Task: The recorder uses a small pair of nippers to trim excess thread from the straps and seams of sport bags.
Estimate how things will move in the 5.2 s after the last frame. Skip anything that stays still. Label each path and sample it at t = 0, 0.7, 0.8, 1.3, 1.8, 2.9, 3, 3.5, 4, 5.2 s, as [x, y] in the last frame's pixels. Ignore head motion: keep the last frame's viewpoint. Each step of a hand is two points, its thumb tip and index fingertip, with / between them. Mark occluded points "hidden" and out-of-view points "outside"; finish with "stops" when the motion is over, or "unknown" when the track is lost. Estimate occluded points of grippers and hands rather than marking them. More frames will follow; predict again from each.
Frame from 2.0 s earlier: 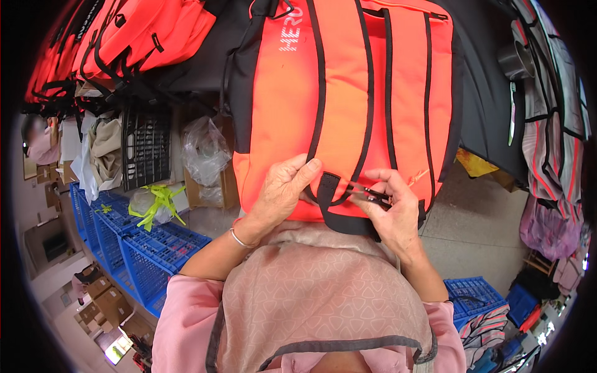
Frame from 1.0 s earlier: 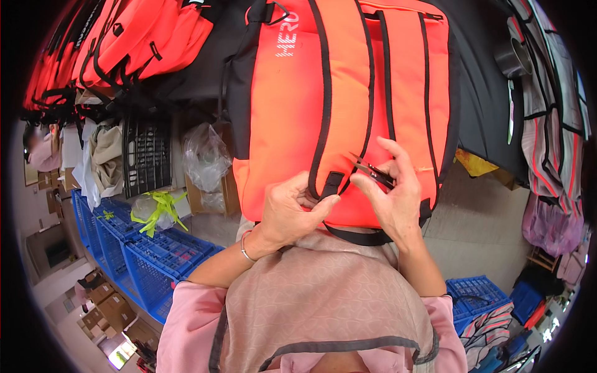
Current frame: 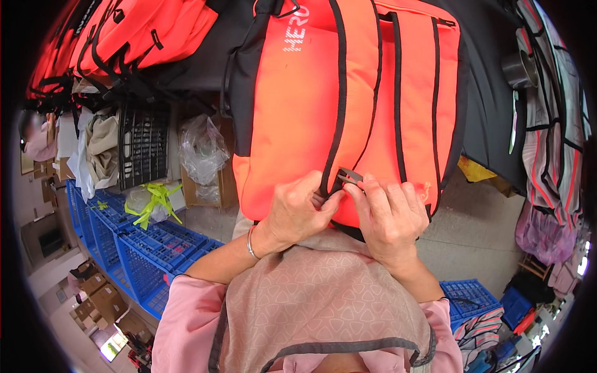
thread nippers with orange cord: [353, 179] [362, 183] [358, 181] [357, 176] [359, 178] [340, 172] [339, 169] [334, 173] [379, 120] [422, 76]
left hand: [339, 193]/[324, 190] [346, 195]/[349, 177] [346, 196]/[349, 177] [344, 193]/[348, 176] [346, 193]/[350, 176] [331, 196]/[341, 176] [330, 196]/[340, 176] [332, 197]/[342, 175] [329, 189]/[338, 181] [343, 82]/[340, 48]
right hand: [355, 188]/[371, 179] [357, 190]/[378, 182] [353, 187]/[373, 181] [351, 180]/[373, 178] [354, 185]/[375, 176] [357, 174]/[364, 164] [358, 172]/[364, 161] [356, 175]/[363, 164] [370, 130]/[378, 119] [402, 67]/[406, 82]

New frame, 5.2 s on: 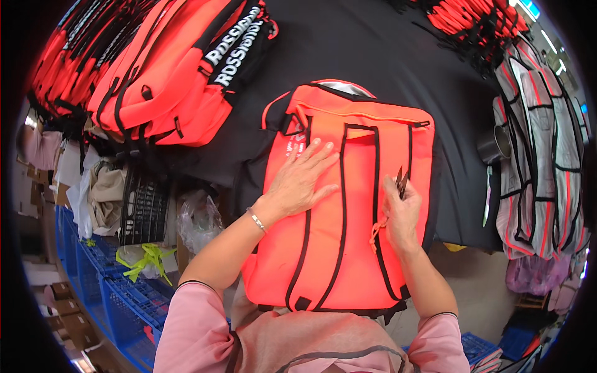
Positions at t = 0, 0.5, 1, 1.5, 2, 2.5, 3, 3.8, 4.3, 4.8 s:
thread nippers with orange cord: [402, 184] [322, 135] [326, 147] [342, 154] [289, 177] [295, 174] [304, 164] [302, 164] [251, 235] [365, 194]
left hand: [335, 188]/[335, 155] [241, 172]/[229, 160] [270, 151]/[254, 144] [291, 174]/[267, 154] [252, 163]/[255, 169] [255, 239]/[248, 222] [280, 253]/[264, 243] [267, 262]/[263, 237] [270, 248]/[260, 232] [271, 246]/[262, 233]
right hand: [386, 177]/[388, 190] [306, 132]/[311, 145] [310, 143]/[314, 156] [323, 143]/[326, 160] [271, 180]/[302, 176] [275, 178]/[305, 173] [287, 167]/[314, 165] [285, 167]/[310, 162] [257, 236]/[256, 224] [256, 247]/[251, 241]

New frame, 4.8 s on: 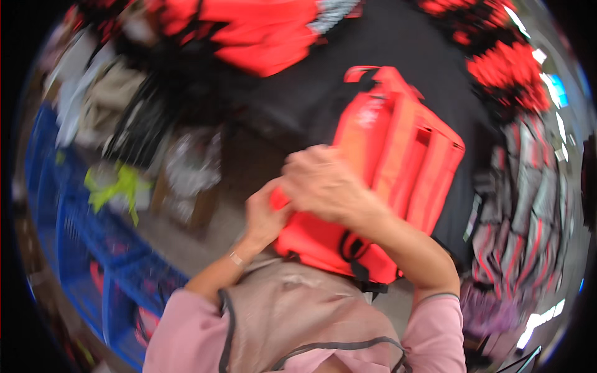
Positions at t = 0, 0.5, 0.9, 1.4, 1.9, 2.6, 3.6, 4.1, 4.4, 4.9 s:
orange HERO backpack: [378, 177] [370, 174] [355, 167] [365, 164] [330, 151] [419, 169] [359, 161] [351, 162] [359, 160] [356, 164]
thread nippers with orange cord: [399, 176] [448, 174] [469, 173] stops
toothbrush: [472, 216] [472, 216] [472, 216] [475, 210] [504, 203] [501, 188] [448, 184] [437, 172] [445, 209] [439, 189]
left hand: [297, 201]/[289, 185] [273, 180]/[272, 168] [252, 160]/[245, 143] [265, 200]/[256, 173] [228, 96]/[221, 100] [418, 158]/[432, 148] [393, 194]/[411, 179] [397, 196]/[413, 180] [395, 193]/[412, 178] [394, 191]/[410, 176]
right hand: [297, 195]/[295, 186] [435, 126]/[429, 125] [469, 172]/[473, 173] [464, 218]/[466, 216] [492, 214]/[499, 208] [504, 192]/[503, 190] [445, 211]/[445, 198] [432, 201]/[434, 194] [449, 242]/[448, 232] [435, 219]/[436, 207]

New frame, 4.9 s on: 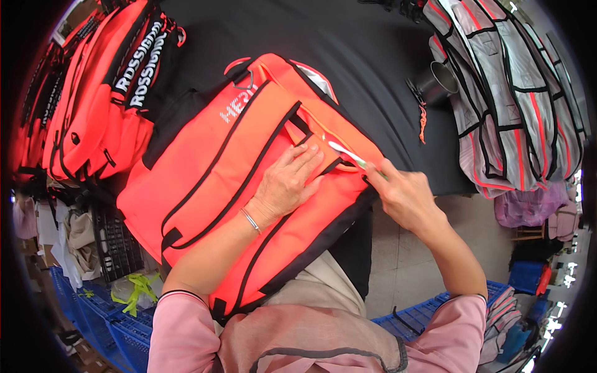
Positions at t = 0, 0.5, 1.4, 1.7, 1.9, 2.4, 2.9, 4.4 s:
toothbrush: [353, 157] [324, 127] [287, 95] [323, 126] [299, 100] [326, 127] [343, 133] [377, 153]
left hand: [316, 179]/[322, 153] [281, 127]/[292, 102] [278, 139]/[279, 116] [274, 143]/[276, 122] [278, 141]/[280, 119] [272, 139]/[273, 117] [271, 137]/[270, 116] [398, 338]/[403, 334]
right hand: [382, 184]/[376, 170] [352, 151]/[346, 138] [313, 115]/[306, 107] [355, 141]/[351, 135] [324, 115]/[322, 112] [356, 144]/[356, 143] [371, 148]/[364, 141] [401, 161]/[397, 154]

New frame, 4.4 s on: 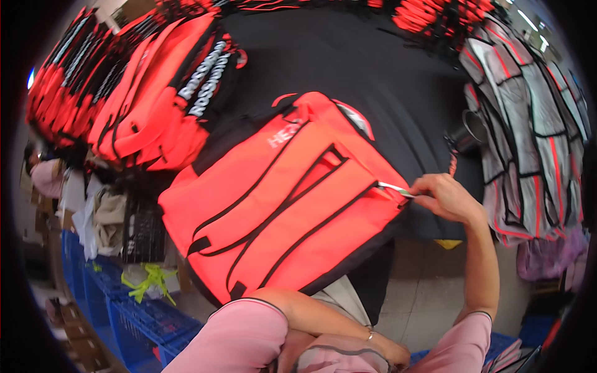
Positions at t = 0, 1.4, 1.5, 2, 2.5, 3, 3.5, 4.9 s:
orange HERO backpack: [285, 200] [282, 204] [281, 208] [319, 216] [305, 216] [311, 214] [315, 212] [217, 133]
toothbrush: [399, 190] [462, 188] stops
left hand: outside/[403, 370] [176, 194]/[167, 190] [179, 196]/[169, 191] [232, 285]/[231, 284] [256, 226]/[231, 195] [259, 234]/[245, 213] [240, 213]/[214, 186] [83, 114]/[103, 113]
right hand: [421, 200]/[418, 193] [393, 235]/[381, 249] [365, 244]/[360, 249] [414, 192]/[434, 172] [311, 191]/[312, 157] [303, 220]/[306, 185] [415, 196]/[430, 188] [448, 37]/[440, 33]

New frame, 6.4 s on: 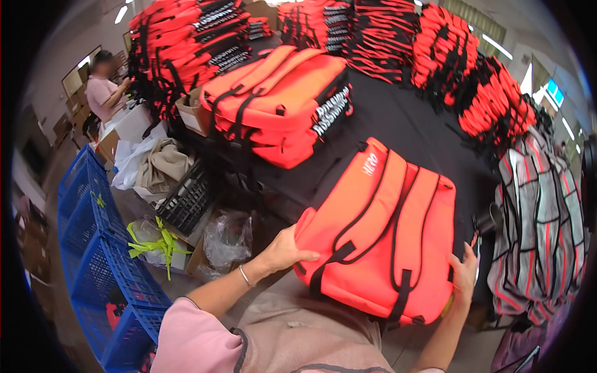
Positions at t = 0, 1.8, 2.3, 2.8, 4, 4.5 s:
orange HERO backpack: [382, 228] hidden [349, 61] stops
gray inside-out bag with black trim: hidden [571, 194] [575, 205] [578, 210] [516, 156] [442, 169]
right hand: [451, 257]/[461, 240] [439, 151]/[444, 146] [561, 228]/[563, 234] unknown

